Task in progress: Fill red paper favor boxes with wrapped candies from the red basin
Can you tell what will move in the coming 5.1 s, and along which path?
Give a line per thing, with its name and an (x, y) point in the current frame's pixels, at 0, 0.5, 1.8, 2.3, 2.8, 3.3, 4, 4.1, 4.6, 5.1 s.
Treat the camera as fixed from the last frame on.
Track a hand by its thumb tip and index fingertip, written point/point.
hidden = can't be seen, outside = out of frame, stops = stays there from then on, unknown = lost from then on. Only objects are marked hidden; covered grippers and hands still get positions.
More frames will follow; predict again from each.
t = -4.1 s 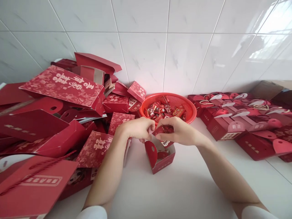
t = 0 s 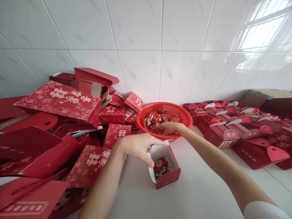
small red gable-top favor box: (165, 167) (164, 167) (165, 171) (161, 163) (159, 163) (161, 165) (156, 170) (156, 170) (163, 173) (188, 179)
left hand: (152, 167)/(168, 147) (152, 169)/(168, 146) (151, 172)/(167, 156) (149, 164)/(164, 145) (149, 164)/(160, 147) (151, 163)/(159, 145) (152, 162)/(153, 150) (153, 163)/(153, 148) (162, 164)/(162, 154) (171, 172)/(174, 159)
right hand: (163, 136)/(156, 134) (160, 136)/(151, 135) (158, 135)/(157, 137) (156, 120)/(158, 121) (163, 150)/(160, 149) (173, 162)/(173, 148) (161, 163)/(159, 155) (159, 166)/(161, 161) (165, 160)/(166, 163) (187, 162)/(188, 167)

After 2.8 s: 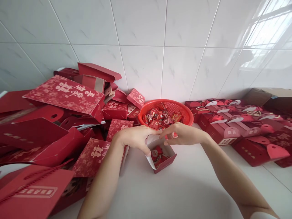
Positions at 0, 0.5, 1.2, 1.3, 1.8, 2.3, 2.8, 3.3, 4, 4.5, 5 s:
small red gable-top favor box: (161, 155) (162, 156) (158, 160) (158, 160) (164, 164) (184, 167) (235, 154) (238, 151) (245, 153) stops
left hand: (150, 157)/(161, 142) (153, 156)/(161, 140) (153, 155)/(154, 144) (154, 156)/(154, 143) (163, 157)/(163, 149) (172, 165)/(175, 154) (172, 161)/(174, 149) (171, 158)/(172, 148) (168, 159)/(170, 147) (169, 162)/(173, 148) (152, 136)/(156, 130)
right hand: (164, 145)/(161, 144) (174, 156)/(174, 143) (162, 157)/(160, 149) (160, 160)/(162, 155) (166, 155)/(167, 157) (187, 157)/(188, 161) (244, 146)/(237, 148) (230, 151)/(223, 150) (202, 141)/(198, 133) (176, 130)/(175, 132) (136, 114)/(133, 111)

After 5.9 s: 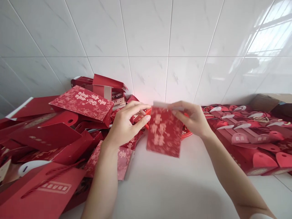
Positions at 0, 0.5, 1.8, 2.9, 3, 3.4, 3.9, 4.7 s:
small red floral paper favor bag: (164, 131) (167, 153) (167, 157) (165, 159) stops
left hand: (149, 116)/(152, 110) (158, 130)/(162, 135) (161, 147)/(163, 148) (168, 137)/(170, 135) (171, 136)/(170, 132) (170, 137)/(169, 134) (170, 137)/(169, 135) (170, 115)/(169, 114)
right hand: (173, 110)/(167, 109) (168, 130)/(163, 133) (176, 122)/(175, 123) (177, 118)/(177, 117) (177, 125)/(178, 122) (176, 135)/(175, 125) (177, 134)/(173, 126) (174, 118)/(173, 114)

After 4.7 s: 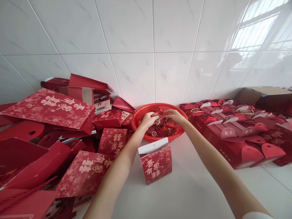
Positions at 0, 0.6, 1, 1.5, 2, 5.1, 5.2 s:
right hand: (164, 118)/(163, 114) (162, 115)/(164, 115) (164, 108)/(164, 112) (160, 116)/(161, 114) (166, 109)/(169, 108) (173, 105)/(175, 106) (172, 105)/(175, 106)

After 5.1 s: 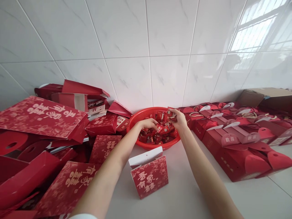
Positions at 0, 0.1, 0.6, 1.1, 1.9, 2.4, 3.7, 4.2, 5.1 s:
small red floral paper favor bag: (150, 175) (150, 175) (150, 175) (150, 175) (151, 169) (151, 168) (152, 167) (149, 169) (150, 164)
red candy packet: (171, 114) (171, 113) (172, 116) (166, 115) (148, 142) hidden hidden hidden hidden
left hand: (160, 125)/(160, 125) (161, 122)/(161, 123) (158, 114)/(158, 114) (152, 116)/(156, 113) (141, 153)/(136, 162) (145, 167)/(150, 147) (145, 166)/(150, 148) (144, 163)/(147, 147) (140, 151)/(143, 150)
right hand: (169, 109)/(172, 110) (169, 110)/(172, 110) (167, 110)/(171, 111) (165, 110)/(169, 109) (156, 136)/(150, 136) (154, 140)/(147, 142) (138, 131)/(146, 129) (142, 149)/(138, 148) (157, 151)/(151, 143)

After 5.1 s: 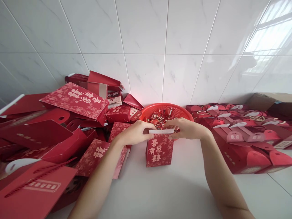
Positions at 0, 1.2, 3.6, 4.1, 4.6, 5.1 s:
small red floral paper favor bag: (160, 149) (162, 132) hidden hidden hidden hidden
large red floral paper favor bag: (76, 102) (76, 102) (76, 102) (87, 100) (104, 115) (116, 127)
left hand: (155, 135)/(157, 135) (154, 116)/(151, 121) (165, 135)/(168, 135) (93, 89)/(79, 77) (107, 99)/(100, 96) (120, 109)/(122, 107)
right hand: (169, 137)/(163, 130) (169, 117)/(169, 119) unknown

